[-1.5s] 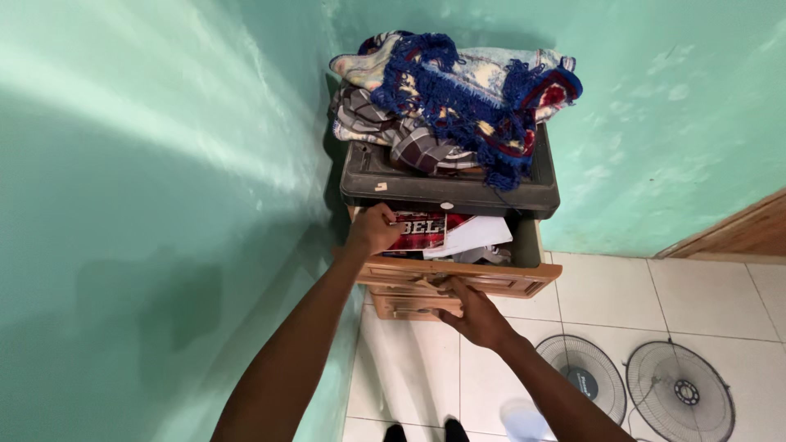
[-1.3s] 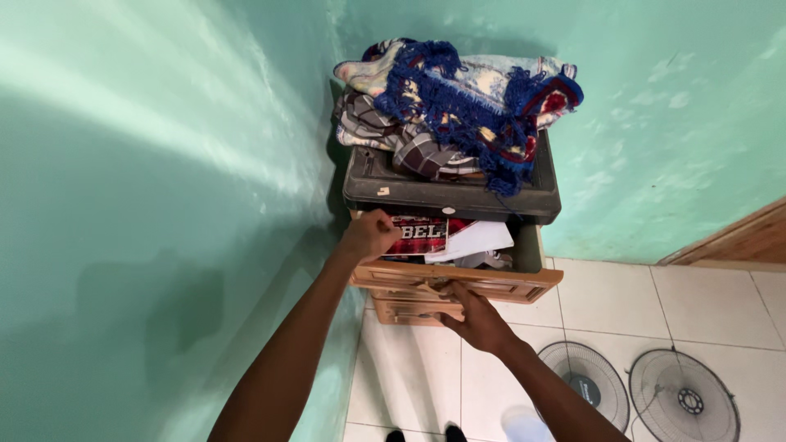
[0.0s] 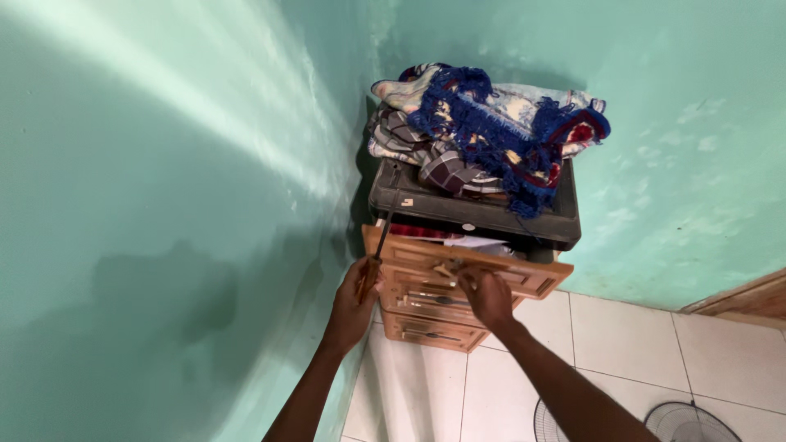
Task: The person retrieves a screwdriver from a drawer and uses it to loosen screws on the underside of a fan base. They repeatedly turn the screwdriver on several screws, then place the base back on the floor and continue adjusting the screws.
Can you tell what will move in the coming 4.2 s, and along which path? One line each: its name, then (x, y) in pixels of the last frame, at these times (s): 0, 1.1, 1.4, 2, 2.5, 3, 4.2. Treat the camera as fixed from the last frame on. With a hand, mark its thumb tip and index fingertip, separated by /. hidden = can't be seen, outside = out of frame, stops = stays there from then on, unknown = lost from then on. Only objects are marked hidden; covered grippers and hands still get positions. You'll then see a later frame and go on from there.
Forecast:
amber-handled screwdriver: (376, 258) (589, 342) outside hidden outside outside outside
wood-colored drawer: (464, 264) (460, 286) (460, 286) hidden hidden hidden hidden
left hand: (379, 283)/(375, 259) (594, 393)/(595, 360) outside outside outside outside outside
right hand: (461, 280)/(461, 276) (550, 423)/(559, 391) outside unknown

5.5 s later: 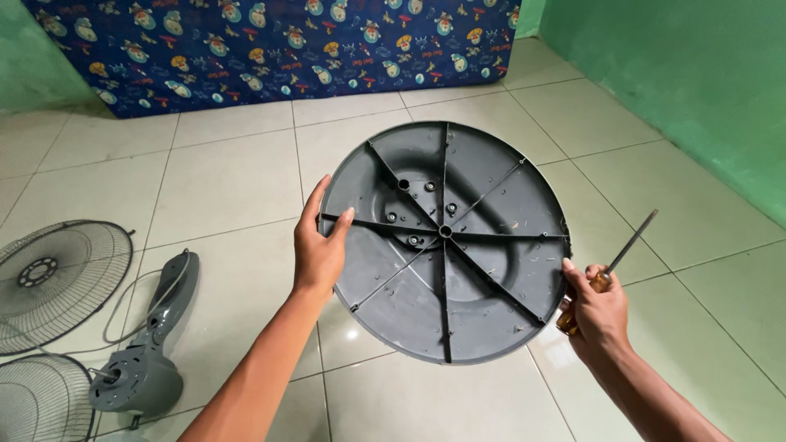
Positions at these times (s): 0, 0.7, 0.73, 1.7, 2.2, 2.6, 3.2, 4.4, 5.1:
amber-handled screwdriver: (605, 273) (574, 275) (570, 276) (498, 304) (486, 304) stops
gray fan base with pole: (445, 241) (432, 291) (433, 292) (465, 264) (464, 260) (462, 261) (473, 251) (468, 253) (466, 251)
small metal screw: (430, 187) (430, 187) (430, 187) (430, 187) (430, 187) (430, 187) (430, 187) (430, 187) (480, 227)
left hand: (351, 214)/(330, 176) (338, 221)/(354, 209) (339, 223)/(355, 210) (381, 241)/(383, 230) (387, 250)/(390, 239) (384, 257)/(387, 246) (441, 232)/(447, 219) (432, 236)/(437, 222) (430, 239)/(436, 225)
right hand: (569, 261)/(588, 274) (575, 268)/(568, 226) (571, 269)/(562, 232) (493, 291)/(479, 283) (481, 291)/(470, 281) (485, 299)/(473, 288) (495, 299)/(486, 288) (493, 291)/(478, 288) (488, 287)/(470, 301)

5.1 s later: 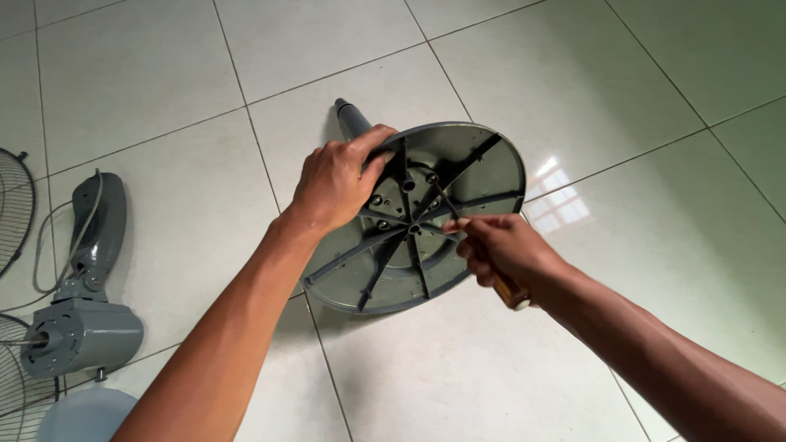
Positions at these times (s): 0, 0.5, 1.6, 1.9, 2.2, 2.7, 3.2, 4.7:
right hand: (473, 219)/(450, 238) (483, 215)/(445, 216) (467, 212)/(457, 221) (455, 214)/(453, 226) (460, 207)/(449, 225) (458, 206)/(450, 219) (461, 203)/(440, 213) (451, 199)/(443, 212)

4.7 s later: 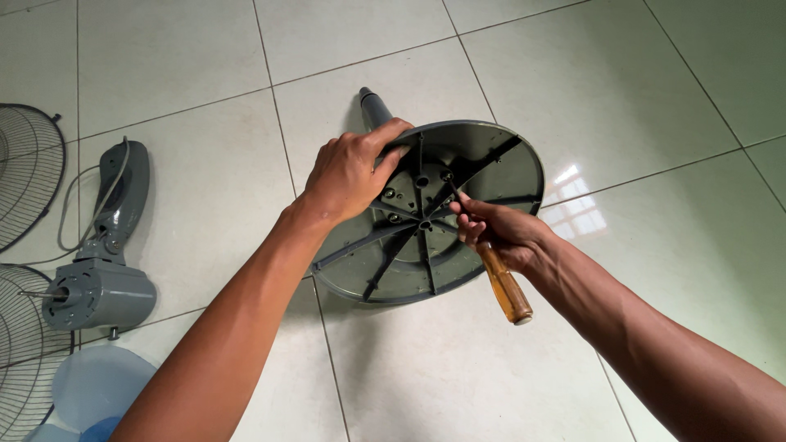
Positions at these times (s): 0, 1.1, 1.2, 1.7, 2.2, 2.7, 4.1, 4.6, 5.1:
amber-handled screwdriver: (486, 252) (488, 251) (486, 252) (488, 253) (484, 257) (484, 254) (478, 257) (481, 261) (514, 277)
small metal screw: (447, 177) (446, 176) (446, 178) (448, 178) (448, 179) (448, 179) (448, 178) (447, 180) (471, 196)
right hand: (464, 195)/(455, 206) (458, 194)/(453, 201) (456, 193)/(453, 205) (465, 195)/(452, 200) (457, 193)/(456, 201) (463, 191)/(455, 194) (457, 184)/(444, 194) (456, 188)/(441, 198) (484, 206)/(468, 217)

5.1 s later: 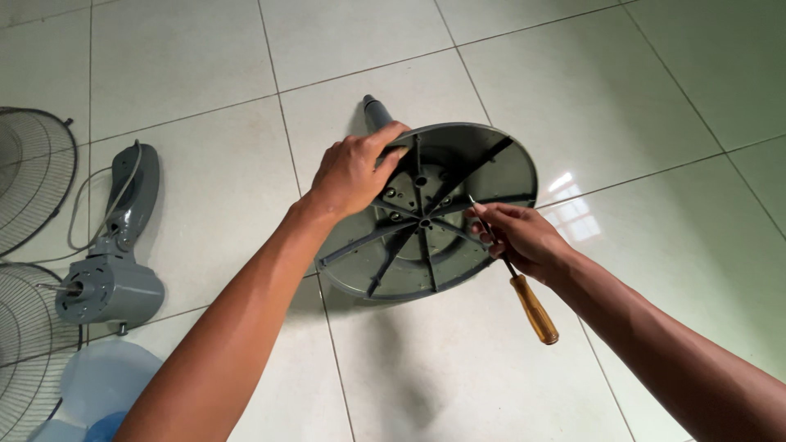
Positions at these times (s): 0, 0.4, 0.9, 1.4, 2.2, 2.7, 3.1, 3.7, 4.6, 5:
amber-handled screwdriver: (513, 275) (534, 282) (593, 333) (533, 315) (343, 321) (254, 324) (264, 326) (274, 317) (374, 271) (435, 243)
gray fan base with pole: (425, 215) (423, 215) (417, 218) (419, 217) (76, 180) stops
small metal screw: (470, 198) (487, 209) (549, 261) (471, 258) (184, 324) (194, 345) (202, 350) hidden hidden hidden
left hand: (404, 152)/(408, 134) (399, 150)/(403, 132) (410, 143)/(413, 118) (380, 175)/(376, 121) (155, 353)/(144, 328) (184, 356)/(192, 347) (188, 356)/(195, 351) (192, 363)/(197, 361) (207, 331)/(205, 325) (327, 204)/(326, 189)
right hand: (483, 207)/(468, 218) (494, 217)/(482, 227) (556, 269)/(545, 272) (478, 264)/(472, 271) (191, 323)/(196, 325) (208, 342)/(208, 347) (213, 348)/(217, 350) (220, 343)/(230, 345) (241, 298)/(248, 298) (397, 180)/(411, 164)

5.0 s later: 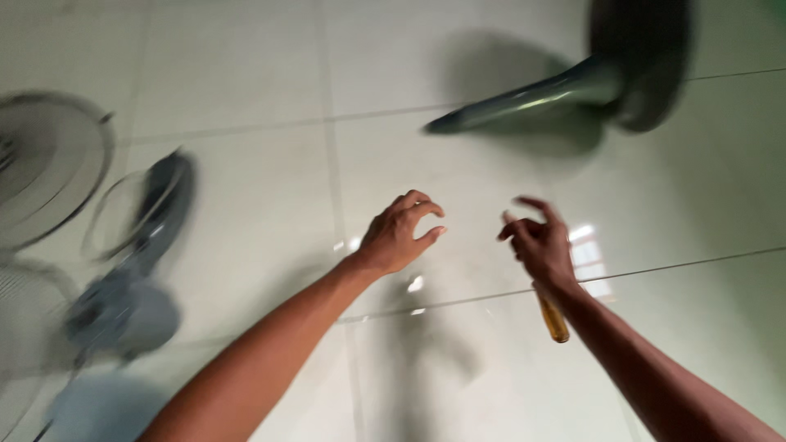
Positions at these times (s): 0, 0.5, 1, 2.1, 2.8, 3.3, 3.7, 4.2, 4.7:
amber-handled screwdriver: (537, 285) (668, 255) (662, 363) (624, 311) (610, 291) (610, 287) (610, 289) (638, 264) (639, 255)
gray fan base with pole: (620, 68) (643, 107) (640, 187) (569, 242) (570, 248) (571, 245) (571, 246) (571, 252) (564, 252)
left hand: (441, 233)/(439, 218) (609, 182)/(587, 164) (655, 164)/(622, 101) (573, 173)/(559, 116) (563, 176)/(564, 155) (560, 177)/(564, 156) (559, 177)/(564, 156) (565, 177)/(569, 156) (564, 176)/(572, 155)
right hand: (507, 219)/(516, 205) (621, 181)/(631, 158) (618, 289)/(605, 282) (630, 315)/(613, 271) (614, 293)/(596, 256) (615, 290)/(599, 253) (618, 292)/(598, 258) (648, 248)/(610, 246) (641, 244)/(611, 238)

